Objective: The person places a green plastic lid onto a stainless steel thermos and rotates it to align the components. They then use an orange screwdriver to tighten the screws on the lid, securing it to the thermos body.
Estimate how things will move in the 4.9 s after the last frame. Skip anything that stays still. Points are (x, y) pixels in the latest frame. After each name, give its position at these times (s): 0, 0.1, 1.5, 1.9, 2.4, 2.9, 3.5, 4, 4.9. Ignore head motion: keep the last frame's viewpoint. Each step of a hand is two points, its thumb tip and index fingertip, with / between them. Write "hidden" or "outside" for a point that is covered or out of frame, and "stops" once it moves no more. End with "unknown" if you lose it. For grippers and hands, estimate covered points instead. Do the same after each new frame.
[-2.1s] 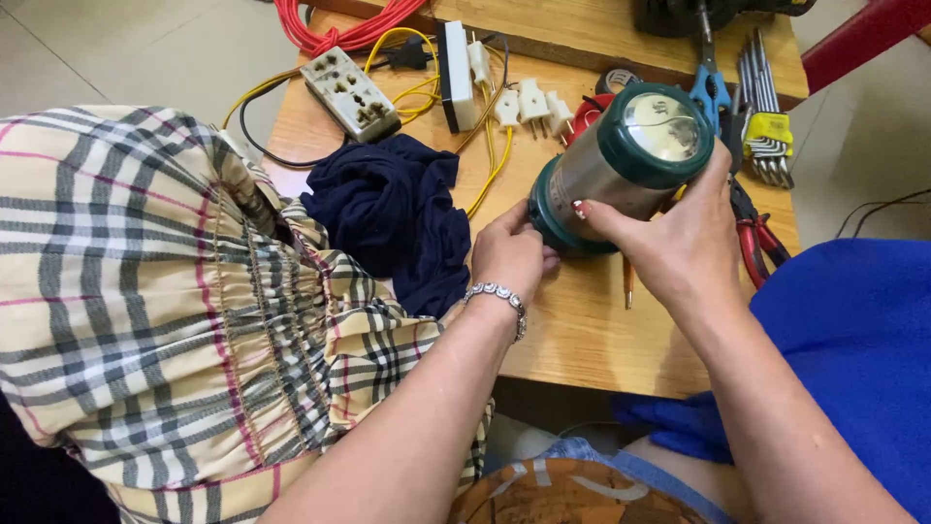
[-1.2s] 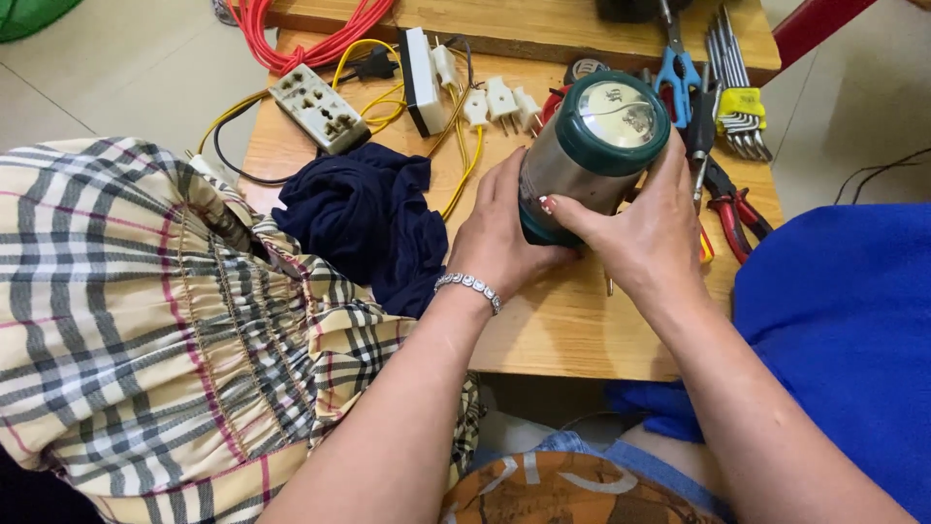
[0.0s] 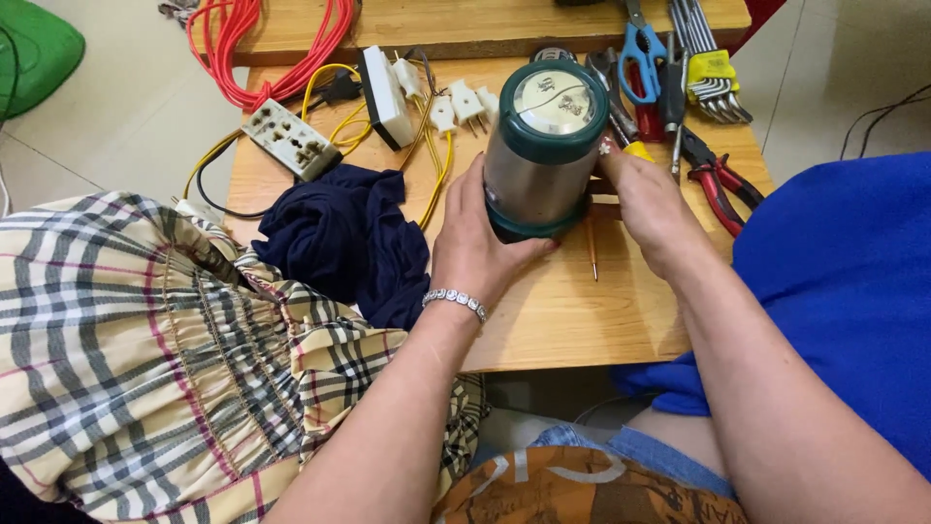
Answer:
stainless steel thermos: (544, 147) (544, 147) (544, 147) (520, 138) (538, 142) (539, 143) (544, 146) (541, 149) (543, 161)
green plastic lid: (532, 227) (531, 227) (531, 227) (525, 223) (529, 225) (531, 227) (531, 229) (530, 232) (515, 235)
left hand: (550, 242)/(480, 151) (549, 243)/(480, 153) (555, 241)/(479, 152) (561, 226)/(470, 144) (557, 242)/(481, 153) (554, 245)/(477, 152) (554, 242)/(480, 149) (551, 242)/(478, 153) (479, 240)/(448, 198)
right hand: (584, 140)/(572, 160) (585, 141)/(574, 159) (592, 153)/(576, 167) (599, 137)/(581, 134) (594, 146)/(581, 157) (601, 155)/(584, 169) (597, 158)/(578, 171) (594, 174)/(580, 176) (594, 183)/(579, 190)

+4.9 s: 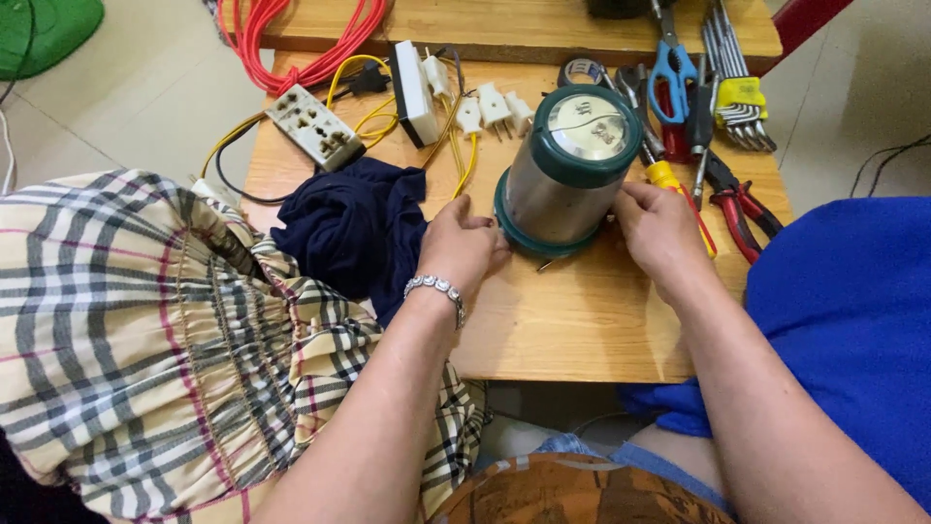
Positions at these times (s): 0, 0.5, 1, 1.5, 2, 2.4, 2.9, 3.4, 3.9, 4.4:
green plastic lid: (532, 243) (532, 244) (535, 235) (529, 230) (528, 221) (527, 220) (520, 222) (520, 237) (527, 240) (533, 245)
left hand: (497, 245)/(467, 201) (498, 236)/(496, 218) (499, 230)/(495, 211) (500, 222)/(510, 206) (501, 223)/(512, 200) (500, 222)/(510, 200) (497, 211)/(508, 203) (497, 208)/(498, 216) (502, 213)/(497, 216) (500, 207)/(493, 209)
right hand: (618, 197)/(601, 203) (622, 196)/(605, 190) (622, 198)/(605, 193) (654, 148)/(651, 88) (596, 160)/(646, 102) (589, 159)/(645, 99) (584, 157)/(656, 98) (615, 155)/(660, 84) (671, 126)/(609, 172) (628, 124)/(598, 185)

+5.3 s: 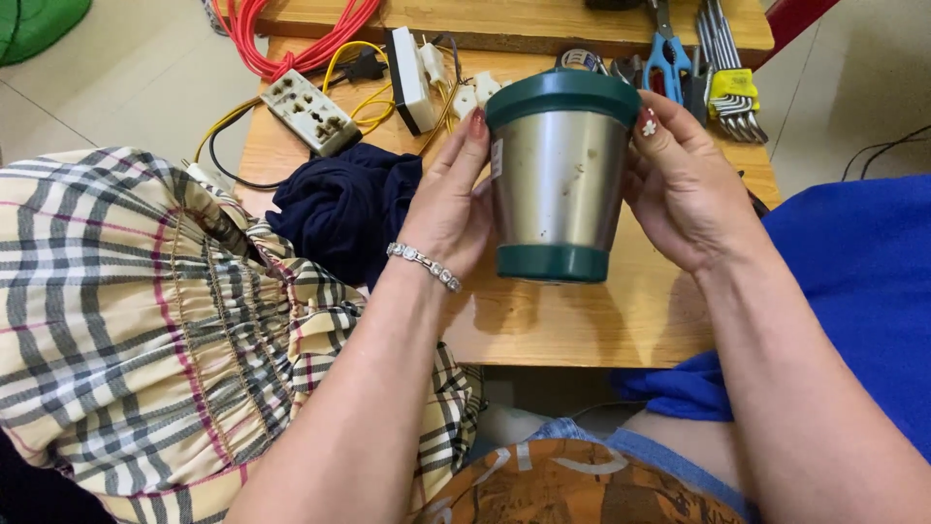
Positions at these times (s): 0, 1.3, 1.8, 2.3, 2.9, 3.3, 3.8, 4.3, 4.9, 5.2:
stainless steel thermos: (559, 182) (554, 224) (550, 200) (546, 190) (543, 185) (539, 185) (530, 192) (531, 197) (527, 202) (526, 204)
green plastic lid: (561, 90) (566, 151) (561, 147) (557, 145) (547, 147) (540, 152) (537, 133) stops
left hand: (477, 127)/(497, 116) (479, 127)/(511, 85) (490, 119)/(511, 67) (458, 106)/(488, 86) (483, 132)/(490, 98) (476, 134)/(488, 102) (474, 121)/(478, 99) (479, 119)/(479, 99) (483, 112)/(484, 96) (478, 116)/(484, 92)
right hand: (646, 125)/(635, 102) (636, 127)/(622, 54) (624, 115)/(635, 47) (643, 94)/(611, 67) (621, 96)/(594, 57) (610, 104)/(595, 60) (615, 99)/(588, 67) (616, 106)/(594, 80) (600, 111)/(583, 105) (598, 112)/(579, 107)

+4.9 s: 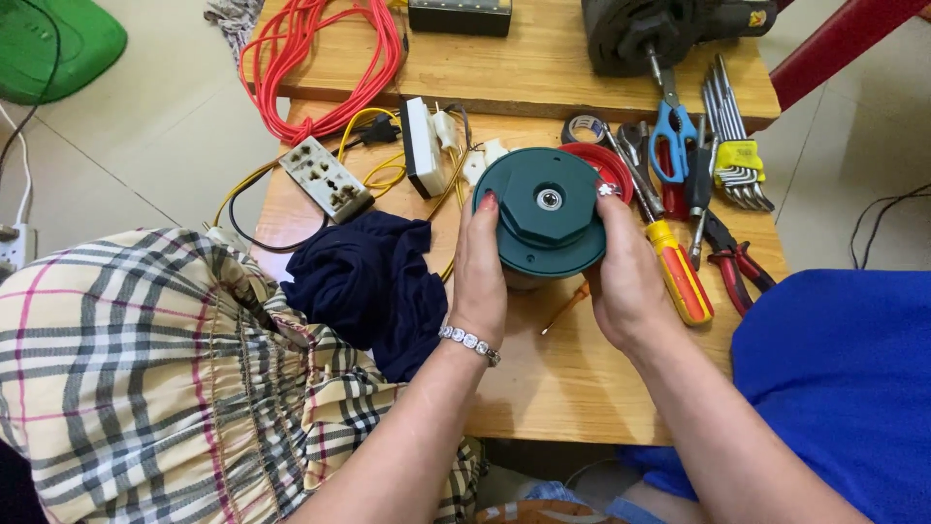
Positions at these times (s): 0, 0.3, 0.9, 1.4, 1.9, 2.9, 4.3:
green plastic lid: (544, 210) (544, 210) (562, 199) (571, 194) (555, 202) stops
left hand: (494, 196)/(496, 170) (489, 199)/(495, 168) (501, 188)/(507, 158) (504, 192)/(518, 158) (481, 196)/(495, 164) (483, 202)/(496, 171) (482, 200)/(489, 179)
right hand: (608, 193)/(592, 176) (605, 194)/(588, 179) (619, 182)/(597, 169) (624, 173)/(610, 175) (617, 169)/(593, 166) (613, 186)/(584, 170) (627, 172)/(597, 150)

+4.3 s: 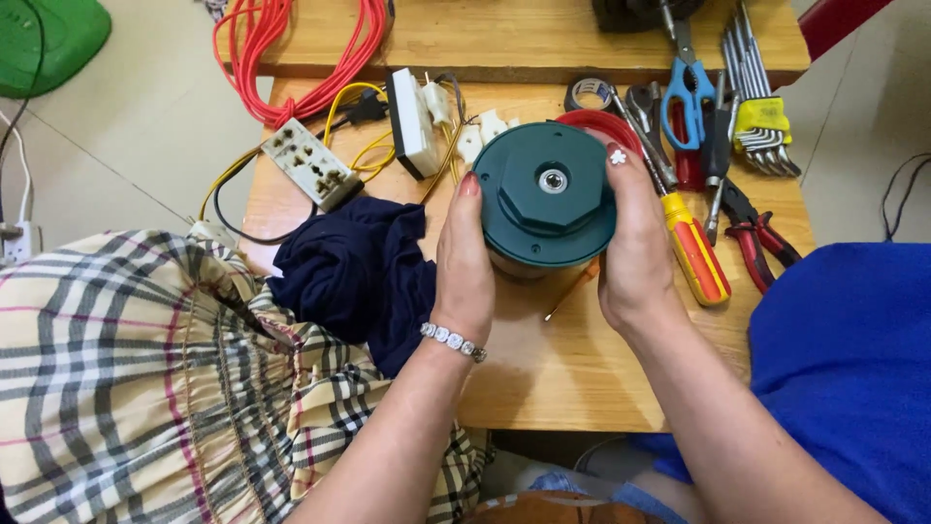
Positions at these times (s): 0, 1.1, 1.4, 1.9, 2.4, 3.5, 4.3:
green plastic lid: (548, 192) (535, 200) stops
right hand: (622, 154)/(590, 131) (635, 202)/(626, 181) (637, 199)/(628, 198) (620, 194)/(620, 192) (624, 207)/(612, 207) (628, 179)/(627, 177) (627, 202)/(618, 198)

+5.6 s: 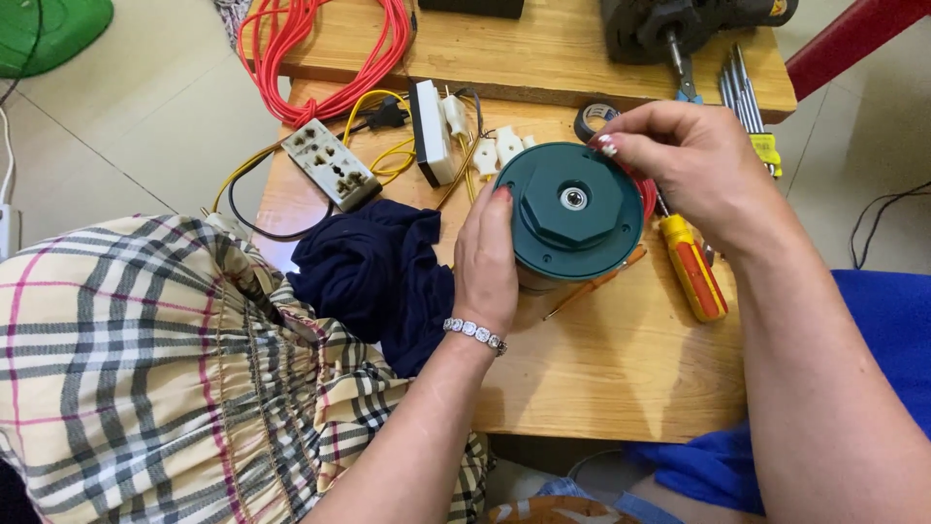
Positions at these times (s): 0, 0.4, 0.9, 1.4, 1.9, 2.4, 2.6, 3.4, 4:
right hand: (614, 145)/(600, 135) (606, 158)/(600, 138) (606, 148)/(612, 138) (601, 151)/(602, 147) (608, 162)/(603, 157) (603, 160)/(597, 149) (607, 164)/(597, 146) (610, 137)/(595, 140) (597, 152)/(589, 144)

